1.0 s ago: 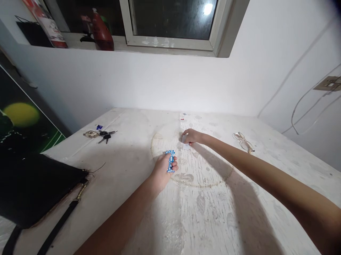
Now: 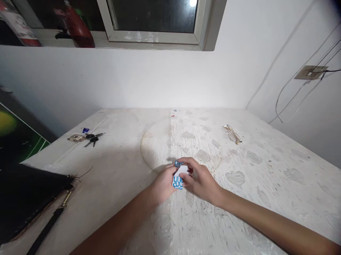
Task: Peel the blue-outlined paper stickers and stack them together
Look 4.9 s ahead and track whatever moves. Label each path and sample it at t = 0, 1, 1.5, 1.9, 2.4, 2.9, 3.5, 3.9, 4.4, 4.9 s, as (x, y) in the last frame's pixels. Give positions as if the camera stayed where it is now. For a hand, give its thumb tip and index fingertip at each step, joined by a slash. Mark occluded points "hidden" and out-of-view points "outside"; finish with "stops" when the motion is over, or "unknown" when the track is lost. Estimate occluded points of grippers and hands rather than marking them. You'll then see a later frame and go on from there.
bunch of blue-outlined paper stickers: (177, 181) (176, 181) (179, 181) (182, 191) (182, 186) (183, 190) (182, 187) (182, 188) (184, 179) (191, 191)
white-backed blue sticker sheet piece: (183, 171) (194, 156) (197, 154) (189, 170) (189, 167) (189, 172) (195, 173) (196, 174) (202, 172) (212, 185)
left hand: (185, 167)/(186, 166) (181, 175)/(185, 164) (185, 174)/(190, 165) (189, 176)/(193, 173) (187, 171)/(194, 174) (189, 176)/(191, 174) (191, 172)/(190, 169) (191, 175)/(191, 171) (195, 176)/(192, 171) (205, 193)/(200, 189)
right hand: (183, 173)/(177, 163) (192, 151)/(194, 155) (195, 149)/(196, 153) (189, 166)/(187, 171) (192, 166)/(191, 165) (198, 178)/(191, 183) (195, 172)/(193, 167) (194, 169)/(191, 168) (197, 167)/(195, 168) (208, 185)/(198, 181)

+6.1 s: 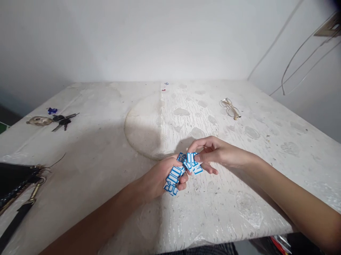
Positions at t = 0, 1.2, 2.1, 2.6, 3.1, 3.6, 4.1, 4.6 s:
bunch of blue-outlined paper stickers: (173, 179) (172, 179) (171, 172) (177, 182) (183, 172) (181, 142) stops
white-backed blue sticker sheet piece: (193, 162) (192, 161) (188, 150) hidden hidden hidden hidden hidden
left hand: (186, 163)/(189, 163) (188, 157)/(191, 163) (175, 150)/(187, 157) (185, 153)/(191, 173) (183, 152)/(185, 157) (172, 145)/(169, 132) (182, 150)/(178, 129) (181, 147)/(183, 132)
right hand: (195, 160)/(188, 158) (196, 166)/(185, 160) (192, 152)/(183, 151) (187, 169)/(179, 163) (181, 179)/(173, 170) (185, 143)/(180, 133) (188, 147)/(182, 127) (192, 149)/(181, 135)

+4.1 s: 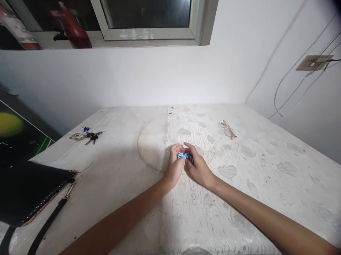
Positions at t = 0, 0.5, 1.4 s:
left hand: (183, 163)/(180, 145) (182, 161)/(184, 148) (185, 163)/(190, 159)
right hand: (188, 161)/(183, 144) (191, 163)/(183, 151) (194, 164)/(188, 159)

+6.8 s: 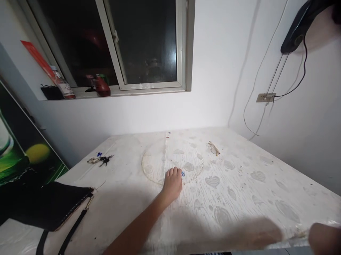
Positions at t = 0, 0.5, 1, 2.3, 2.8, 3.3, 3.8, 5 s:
bunch of blue-outlined paper stickers: (182, 174) (186, 177) (187, 173) (181, 171) (181, 169) (181, 169) (176, 167) (166, 157)
left hand: (179, 176)/(182, 175) (181, 177)/(184, 172) (182, 175)/(185, 173) (186, 167)/(185, 170) (185, 166)/(184, 167) (184, 167)/(184, 169) (177, 162)/(178, 161) (168, 152)/(166, 150)

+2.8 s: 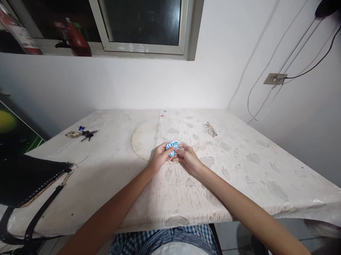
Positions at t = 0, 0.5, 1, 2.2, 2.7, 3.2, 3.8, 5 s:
bunch of blue-outlined paper stickers: (172, 148) (173, 147) (166, 145) (154, 131) (151, 135) (151, 135) (151, 135) (160, 143)
left hand: (177, 146)/(175, 148) (176, 147)/(176, 149) (168, 141)/(170, 140) (158, 130)/(157, 128) (150, 105)/(159, 94) (153, 105)/(162, 96) (158, 108)/(162, 91) (163, 142)/(162, 141)
right hand: (174, 149)/(174, 148) (176, 147)/(177, 148) (181, 145)/(183, 144) (183, 131)/(182, 128) (182, 103)/(170, 96) (178, 102)/(166, 87) (174, 103)/(166, 84) (162, 141)/(163, 139)

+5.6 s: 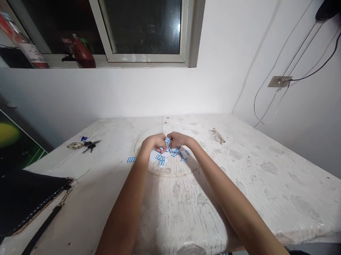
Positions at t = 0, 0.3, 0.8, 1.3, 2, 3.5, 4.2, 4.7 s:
left hand: (170, 145)/(169, 145) (163, 119)/(171, 115) (162, 112)/(169, 95) (158, 106)/(151, 87) (122, 104)/(129, 102) (106, 105)/(114, 103) (137, 120)/(138, 119) (169, 161)/(169, 149)
right hand: (169, 144)/(168, 143) (181, 116)/(172, 113) (177, 111)/(170, 92) (172, 118)/(164, 101) (139, 168)/(125, 162) (126, 176)/(121, 178) (163, 120)/(161, 117) (174, 149)/(176, 147)

